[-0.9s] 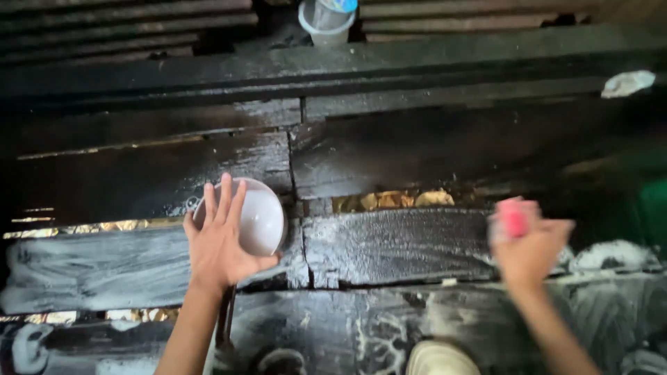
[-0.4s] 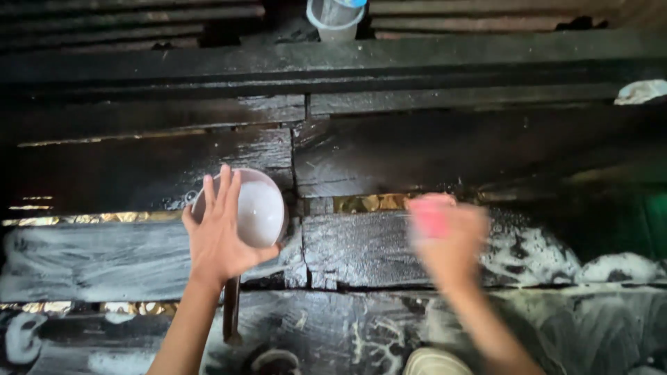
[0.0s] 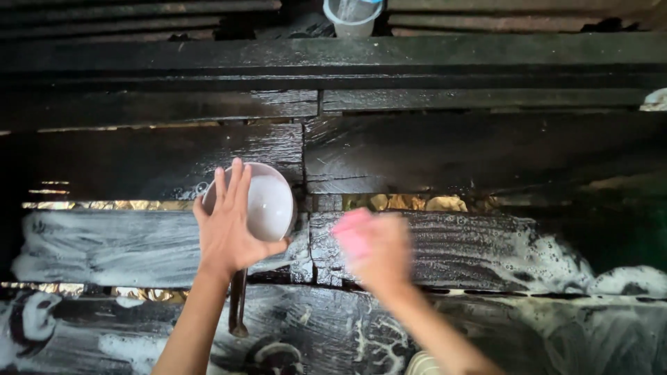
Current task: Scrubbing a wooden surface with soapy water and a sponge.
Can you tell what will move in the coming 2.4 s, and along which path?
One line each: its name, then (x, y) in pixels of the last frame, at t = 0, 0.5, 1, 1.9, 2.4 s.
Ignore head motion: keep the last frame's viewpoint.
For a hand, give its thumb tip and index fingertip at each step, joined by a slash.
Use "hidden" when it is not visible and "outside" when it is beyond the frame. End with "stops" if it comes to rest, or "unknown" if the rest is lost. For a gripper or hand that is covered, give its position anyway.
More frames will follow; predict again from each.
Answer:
pink scrubbing sponge: (353, 233) (490, 249) (328, 224) (532, 229) (519, 229)
left hand: (283, 249)/(243, 166) (294, 245)/(243, 162) (275, 247)/(253, 164) (286, 243)/(261, 161) (296, 241)/(268, 163)
right hand: (353, 234)/(348, 236) (468, 246)/(474, 235) (326, 238)/(327, 237) (501, 224)/(519, 222) (491, 231)/(501, 227)

